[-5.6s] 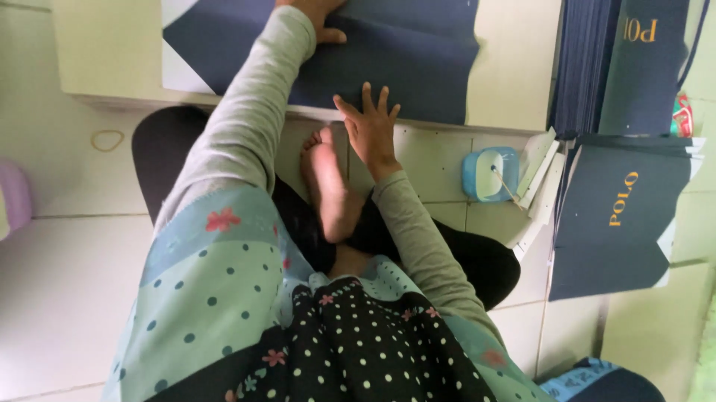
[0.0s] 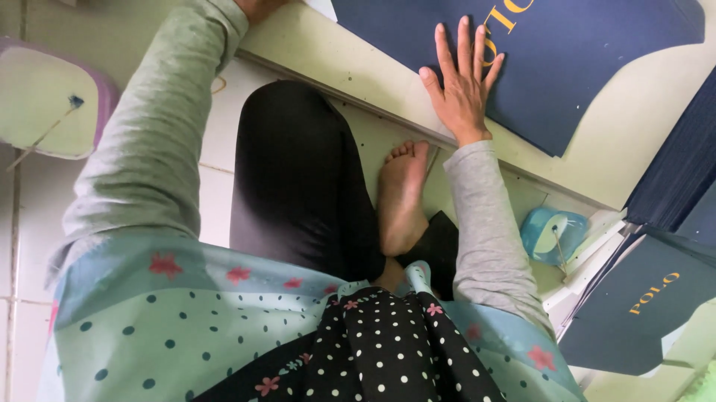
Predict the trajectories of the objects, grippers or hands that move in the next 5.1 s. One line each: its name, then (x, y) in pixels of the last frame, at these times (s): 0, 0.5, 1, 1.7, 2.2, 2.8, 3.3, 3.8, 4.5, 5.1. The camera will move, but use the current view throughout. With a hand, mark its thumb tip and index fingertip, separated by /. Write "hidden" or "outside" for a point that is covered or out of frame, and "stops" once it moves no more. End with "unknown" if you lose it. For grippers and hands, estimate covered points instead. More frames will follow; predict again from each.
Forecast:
navy POLO paper bag: (520, 39) (514, 37) (516, 23) (499, 7) (500, 20) (495, 11) (512, 18) (516, 29) (496, 31) (493, 31)
right hand: (423, 68)/(439, 28) (377, 48)/(361, 17) (362, 31)/(341, 30) outside (472, 110)/(480, 79) (561, 146)/(587, 129) (473, 102)/(513, 76) (566, 94)/(551, 35) (519, 23)/(531, 23) (514, 50)/(539, 49)

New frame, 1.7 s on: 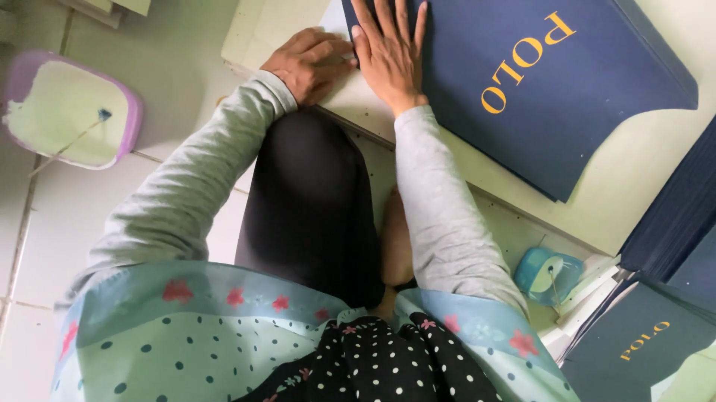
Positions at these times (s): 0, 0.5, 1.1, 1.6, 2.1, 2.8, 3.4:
navy POLO paper bag: (515, 67) (514, 75) (508, 65) (523, 71) (527, 85) (508, 83) (505, 84)
left hand: (330, 69)/(355, 62) (341, 60)/(358, 50) (335, 78)/(374, 57) (467, 181)/(462, 167) (442, 107)/(480, 55) (458, 136)/(476, 90) (452, 126)/(463, 65)
right hand: (357, 29)/outside (480, 153)/(490, 125) (561, 192)/(586, 178) (481, 144)/(520, 123) (569, 146)/(558, 91) (530, 80)/(541, 80) (524, 104)/(549, 106)

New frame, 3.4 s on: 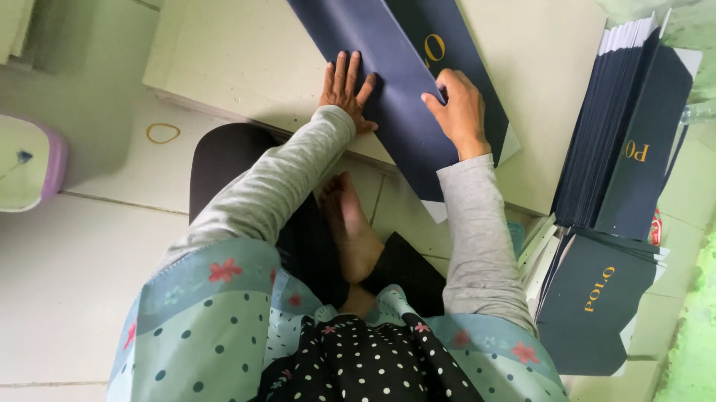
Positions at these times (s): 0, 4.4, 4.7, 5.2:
navy POLO paper bag: (408, 84) (396, 102) (378, 81) (376, 64)
right hand: (426, 96)/(443, 94) (449, 177)/(458, 158) (444, 171)/(455, 150) (319, 108)/(317, 78)

